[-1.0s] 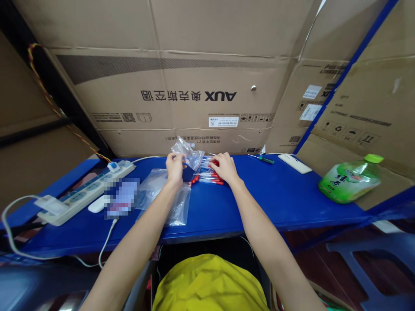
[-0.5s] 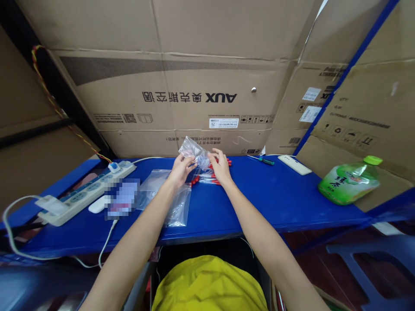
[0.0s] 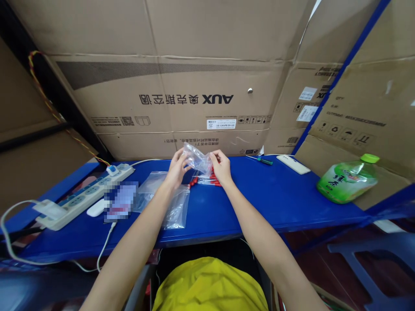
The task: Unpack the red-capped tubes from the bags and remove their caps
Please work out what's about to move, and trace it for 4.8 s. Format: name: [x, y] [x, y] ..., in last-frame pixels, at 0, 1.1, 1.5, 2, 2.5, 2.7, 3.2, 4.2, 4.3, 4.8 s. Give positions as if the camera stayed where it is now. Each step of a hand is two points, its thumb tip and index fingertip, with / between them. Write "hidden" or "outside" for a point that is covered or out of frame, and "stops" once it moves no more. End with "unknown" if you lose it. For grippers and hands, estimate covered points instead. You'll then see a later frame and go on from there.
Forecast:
clear plastic zip bag: [198, 159] [195, 156] [196, 171] [198, 173] [198, 174] [197, 173] [198, 170] [196, 167] [197, 167] [197, 173]
left hand: [190, 154]/[189, 152] [181, 154]/[177, 149] [193, 154]/[192, 156] [198, 159]/[197, 162] [198, 159]/[198, 163] [196, 158]/[197, 161] [197, 157]/[197, 160] [190, 151]/[189, 159] [190, 151]/[191, 160] [193, 153]/[192, 163]
right hand: [211, 153]/[209, 159] [208, 155]/[209, 159] [204, 158]/[204, 164] [200, 161]/[201, 163] [199, 162]/[201, 164] [200, 161]/[201, 164] [201, 159]/[202, 163] [204, 156]/[205, 162] [207, 155]/[209, 162] [203, 157]/[204, 165]

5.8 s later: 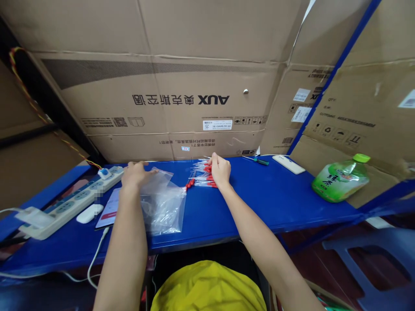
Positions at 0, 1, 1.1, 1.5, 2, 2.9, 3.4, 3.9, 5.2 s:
clear tube: hidden hidden hidden hidden hidden [202, 163] [200, 166] [202, 164] [209, 196]
red cap with swab: hidden hidden hidden hidden hidden [211, 162] [208, 166] [212, 165] [229, 176]
left hand: [157, 170]/[146, 165] [207, 171]/[202, 153] [199, 166]/[195, 151] [186, 172]/[188, 172] [187, 172]/[188, 174] [202, 167]/[203, 160] [204, 170]/[205, 173] [204, 169]/[204, 173] [214, 199]/[214, 198]
right hand: [215, 153]/[209, 166] [206, 172]/[209, 152] [209, 171]/[210, 153] [225, 162]/[221, 156] [226, 162]/[220, 161] [213, 164]/[212, 165] [207, 167]/[206, 167] [211, 165]/[210, 166] [227, 177]/[226, 176]

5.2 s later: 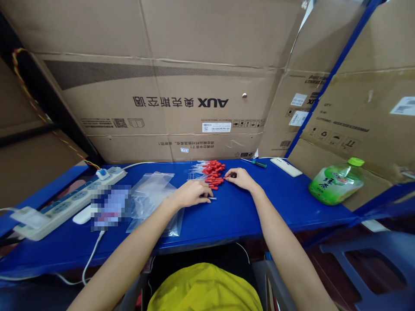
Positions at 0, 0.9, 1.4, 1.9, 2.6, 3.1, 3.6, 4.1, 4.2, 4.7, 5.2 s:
clear tube: hidden hidden hidden hidden [201, 177] [203, 171] [210, 195] stops
red cap with swab: hidden hidden hidden hidden [212, 176] [232, 165] [232, 176] stops
left hand: [212, 201]/[213, 200] [185, 183]/[196, 180] [194, 181]/[194, 183] [199, 177]/[200, 176] [202, 178]/[201, 183] [202, 177]/[204, 178] [211, 195]/[213, 195] [187, 181]/[196, 183] [187, 183]/[196, 185] [191, 183]/[196, 184] [200, 179]/[202, 177]
right hand: [225, 179]/[225, 178] [229, 175]/[225, 177] [224, 171]/[223, 174] [209, 177]/[208, 177] [212, 177]/[211, 176] [233, 165]/[231, 166] [228, 176]/[226, 176] [227, 175]/[225, 177] [226, 173]/[226, 176] [212, 199]/[211, 196] [208, 192]/[209, 185]

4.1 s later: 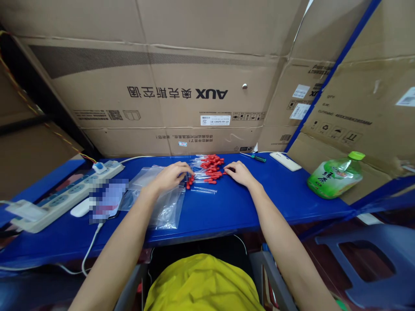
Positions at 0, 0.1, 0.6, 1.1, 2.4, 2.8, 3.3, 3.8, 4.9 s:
clear tube: hidden hidden hidden [196, 170] [200, 171] [183, 160] [203, 183] [208, 186] [202, 200]
red cap with swab: hidden hidden hidden hidden [211, 171] [245, 150] [227, 171] [227, 174] hidden
left hand: [184, 175]/[194, 177] [185, 177]/[194, 179] [188, 177]/[193, 178] [198, 173]/[199, 171] [202, 172]/[203, 175] [186, 163]/[187, 165] [207, 184]/[207, 184] [207, 186]/[206, 187] [188, 184]/[194, 183]
right hand: [225, 169]/[223, 171] [225, 167]/[224, 170] [210, 192]/[209, 190] [206, 185]/[207, 179] [212, 171]/[211, 172] [245, 151]/[242, 153] [226, 173]/[224, 173] [225, 177]/[224, 175] [209, 199]/[210, 187]

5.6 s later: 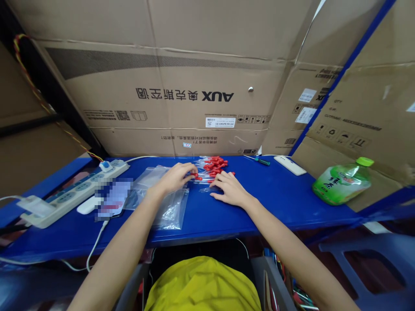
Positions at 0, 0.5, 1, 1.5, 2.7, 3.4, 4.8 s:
clear tube: hidden [203, 176] [205, 176] [180, 162] [212, 191] stops
red cap with swab: hidden [212, 176] [214, 176] [262, 159] [230, 178] hidden hidden
left hand: [196, 176]/[197, 176] [209, 180]/[214, 175] [207, 180]/[204, 184] [189, 166]/[186, 170] [204, 179]/[207, 179] [198, 184]/[198, 185] [209, 183]/[205, 188]
right hand: [210, 196]/[210, 189] [211, 181]/[212, 179] [216, 178]/[216, 180] [256, 158]/[251, 162] [226, 180]/[226, 179] [212, 198]/[213, 190] [217, 182]/[221, 183]

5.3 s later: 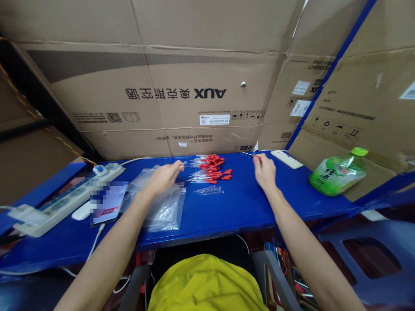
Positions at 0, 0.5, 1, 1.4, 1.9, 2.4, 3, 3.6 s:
clear tube: [181, 164] [204, 186] [206, 187] hidden hidden hidden hidden hidden
red cap with swab: [255, 156] [228, 173] hidden hidden hidden hidden hidden hidden
clear tube: hidden hidden hidden [202, 156] [201, 158] [202, 159] [205, 159] [200, 187]
red cap with swab: hidden hidden hidden [210, 156] [210, 156] [211, 157] [214, 156] [226, 164]
left hand: [183, 168]/[183, 171] [201, 184]/[202, 184] [204, 181]/[203, 182] [206, 153]/[207, 158] [207, 161]/[209, 162] [209, 164]/[210, 168] [210, 161]/[211, 166] [205, 175]/[205, 176]
right hand: [253, 159]/[250, 161] [227, 175]/[227, 174] [214, 181]/[216, 180] [213, 183]/[215, 180] [210, 154]/[213, 153] [211, 157]/[211, 160] [218, 149]/[218, 153] [224, 164]/[224, 164]

